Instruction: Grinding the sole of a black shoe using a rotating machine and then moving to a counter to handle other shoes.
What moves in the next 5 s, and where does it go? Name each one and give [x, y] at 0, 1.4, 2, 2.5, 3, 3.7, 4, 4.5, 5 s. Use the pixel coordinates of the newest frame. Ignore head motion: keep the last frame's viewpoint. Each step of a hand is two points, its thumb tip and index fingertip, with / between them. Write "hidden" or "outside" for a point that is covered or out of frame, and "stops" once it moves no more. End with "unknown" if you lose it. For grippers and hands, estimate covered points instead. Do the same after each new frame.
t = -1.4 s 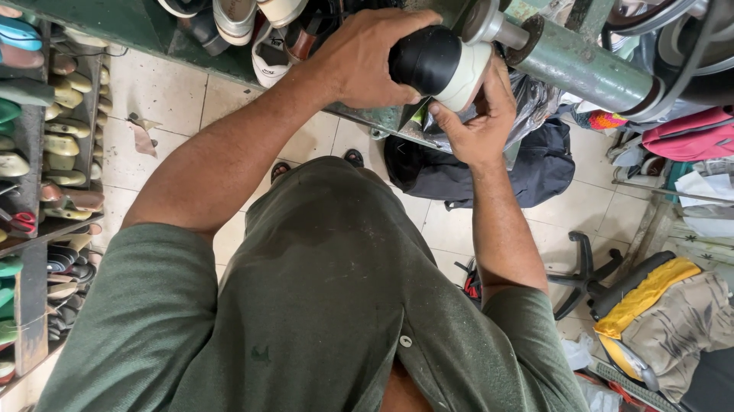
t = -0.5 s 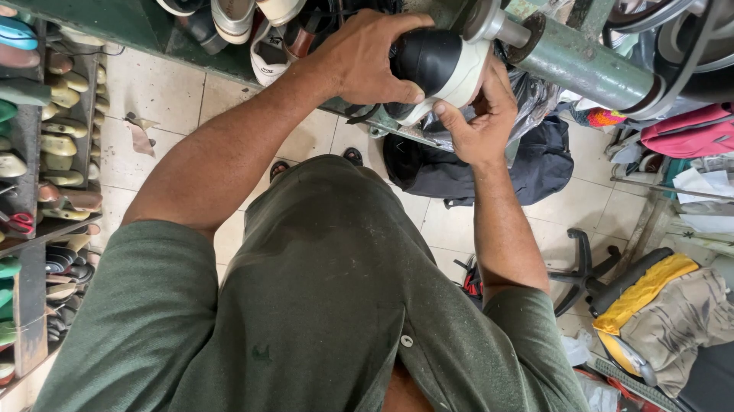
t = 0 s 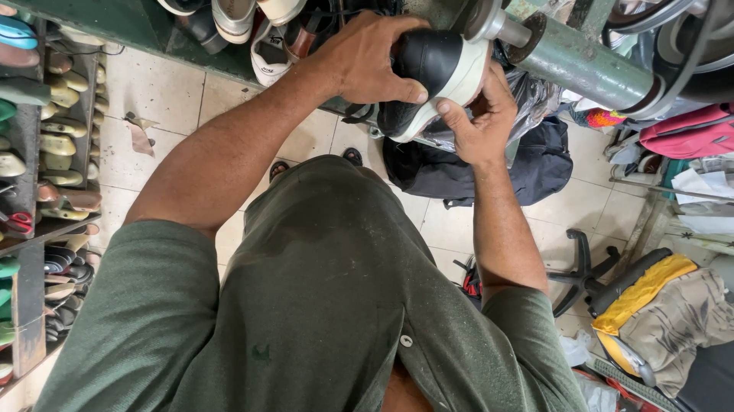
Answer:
black sneaker with white sole: [434, 79] [426, 101] [427, 107] [426, 110] [429, 108] [431, 96] [431, 92] [431, 87] [423, 89]
left hand: [424, 95]/[430, 25] [434, 87]/[433, 60] [438, 80]/[434, 64] [438, 67]/[436, 64] [440, 53]/[429, 68] [445, 31]/[443, 49] [446, 21]/[428, 52] [449, 10]/[434, 39] [438, 32]/[423, 56]
right hand: [444, 101]/[465, 54] [449, 105]/[454, 99] [454, 107]/[451, 77] [460, 114]/[451, 76] [481, 108]/[453, 72] [472, 102]/[458, 71] [471, 96]/[453, 75] [474, 86]/[453, 71] [469, 96]/[448, 72]

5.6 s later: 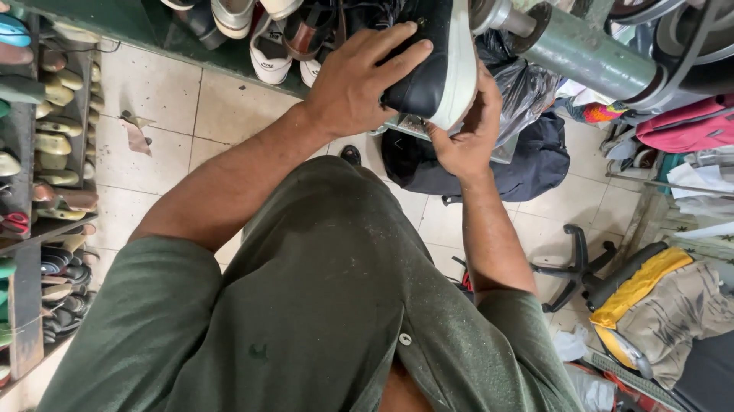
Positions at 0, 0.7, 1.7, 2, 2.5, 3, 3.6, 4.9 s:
black sneaker with white sole: [435, 59] [449, 53] [449, 50] [449, 50] [447, 48] [443, 45] [451, 55] [444, 57]
left hand: [405, 97]/[423, 50] [416, 89]/[439, 33] [417, 78]/[439, 13] [415, 95]/[440, 27] [419, 81]/[440, 13] [417, 73]/outside [420, 107]/[431, 37] [419, 91]/[430, 12]
right hand: [433, 122]/[476, 72] [449, 112]/[497, 60] [445, 99]/[497, 43] [447, 107]/[497, 51] [446, 100]/[498, 45] [442, 88]/[494, 37] [452, 125]/[497, 69] [445, 98]/[501, 41]

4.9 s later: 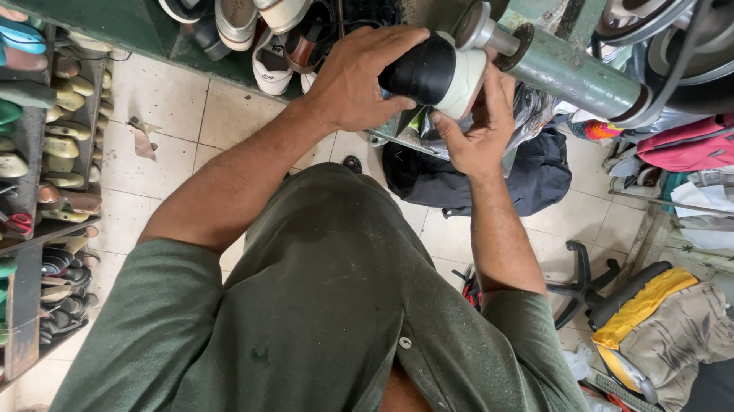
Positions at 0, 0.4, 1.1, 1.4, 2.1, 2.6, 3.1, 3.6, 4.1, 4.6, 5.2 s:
black sneaker with white sole: [436, 73] [433, 68] [433, 77] [431, 81] [432, 81] [427, 93] [424, 98] [424, 98] [423, 106] [422, 110] [423, 113]
left hand: [412, 105]/[423, 31] [411, 95]/[420, 23] [411, 103]/[421, 29] [417, 101]/[420, 31] [414, 104]/[422, 31] [424, 99]/[421, 37] [426, 92]/[423, 45] [424, 98]/[419, 37] [429, 72]/[425, 52] [425, 93]/[425, 54] [430, 61]/[430, 60]
right hand: [436, 113]/[491, 60] [436, 105]/[486, 53] [441, 114]/[487, 57] [443, 109]/[481, 55] [445, 115]/[484, 59] [450, 107]/[477, 53] [458, 102]/[477, 51] [455, 110]/[477, 56] [460, 96]/[467, 57] [456, 116]/[471, 63] [461, 110]/[464, 66]

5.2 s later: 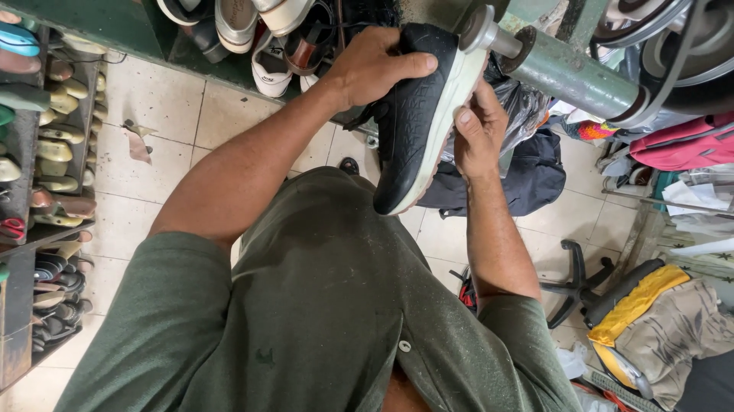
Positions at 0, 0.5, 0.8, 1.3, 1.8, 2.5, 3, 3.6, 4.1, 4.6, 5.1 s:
black sneaker with white sole: [424, 114] [429, 112] [425, 128] [427, 111] [430, 93] [393, 146] [396, 127] [417, 82] [431, 62] [433, 57] [431, 56]
left hand: [432, 63]/[431, 63] [437, 45]/[427, 68] [432, 69]/[424, 79] [439, 38]/[434, 57] [443, 14]/[447, 20] [383, 145]/[392, 119] [390, 138]/[391, 88] [417, 76]/[405, 38] [437, 50]/[429, 18] [439, 43]/[427, 14] [436, 39]/[422, 14]
right hand: [462, 112]/[464, 68] [475, 100]/[463, 69] [469, 126]/[462, 83] [475, 104]/[459, 75] [481, 81]/[463, 55] [426, 144]/[436, 117] [409, 148]/[424, 116] [390, 181]/[439, 121] [403, 163]/[458, 95] [407, 155]/[462, 88] [409, 153]/[463, 84]

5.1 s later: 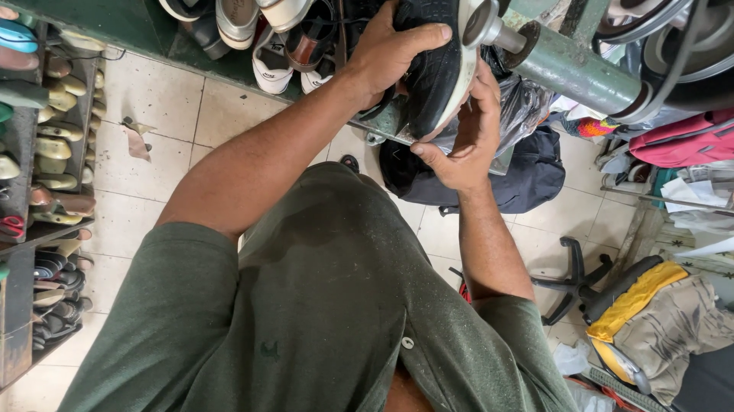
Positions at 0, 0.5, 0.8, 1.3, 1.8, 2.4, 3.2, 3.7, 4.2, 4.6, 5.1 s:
black sneaker with white sole: [439, 50] [439, 49] [438, 49] [436, 48] [435, 45] [433, 44] [429, 44] [428, 43] [425, 42] [424, 39] [422, 36]
left hand: [444, 34]/[429, 9] [443, 30]/[425, 11] [443, 29]/[424, 8] [440, 28]/[420, 7] [436, 23]/[416, 6] [435, 17]/[414, 14] [431, 15]/[407, 16] [429, 15]/[405, 18] [430, 13]/[398, 23] [429, 11]/[392, 26] [430, 8]/[394, 28]
right hand: [417, 148]/[472, 78] [420, 145]/[471, 76] [423, 142]/[472, 72] [427, 138]/[470, 69] [430, 134]/[470, 64] [433, 125]/[474, 56] [439, 118]/[472, 53] [441, 110]/[466, 47] [444, 104]/[464, 44] [447, 98]/[465, 37] [448, 91]/[464, 34]

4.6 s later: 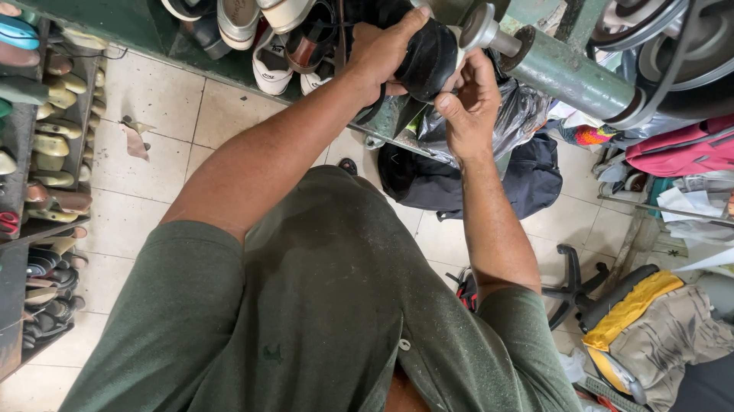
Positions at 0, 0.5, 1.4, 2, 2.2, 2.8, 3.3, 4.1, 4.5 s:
black sneaker with white sole: [420, 40] [418, 37] [410, 32] [427, 56] [433, 57] [433, 53] [433, 50] [430, 38] [432, 47]
left hand: [424, 12]/[389, 28] [425, 9]/[390, 29] [417, 2]/[376, 8] [428, 52]/[409, 13] [436, 54]/[420, 11] [436, 47]/[421, 8] [438, 40]/[417, 4] [436, 28]/[412, 9] [437, 44]/[413, 3]
right hand: [441, 99]/[460, 39] [442, 91]/[459, 36] [420, 97]/[445, 49] [402, 150]/[453, 87] [403, 154]/[459, 93] [404, 151]/[461, 87] [409, 144]/[464, 80] [414, 132]/[463, 66] [408, 148]/[462, 84]

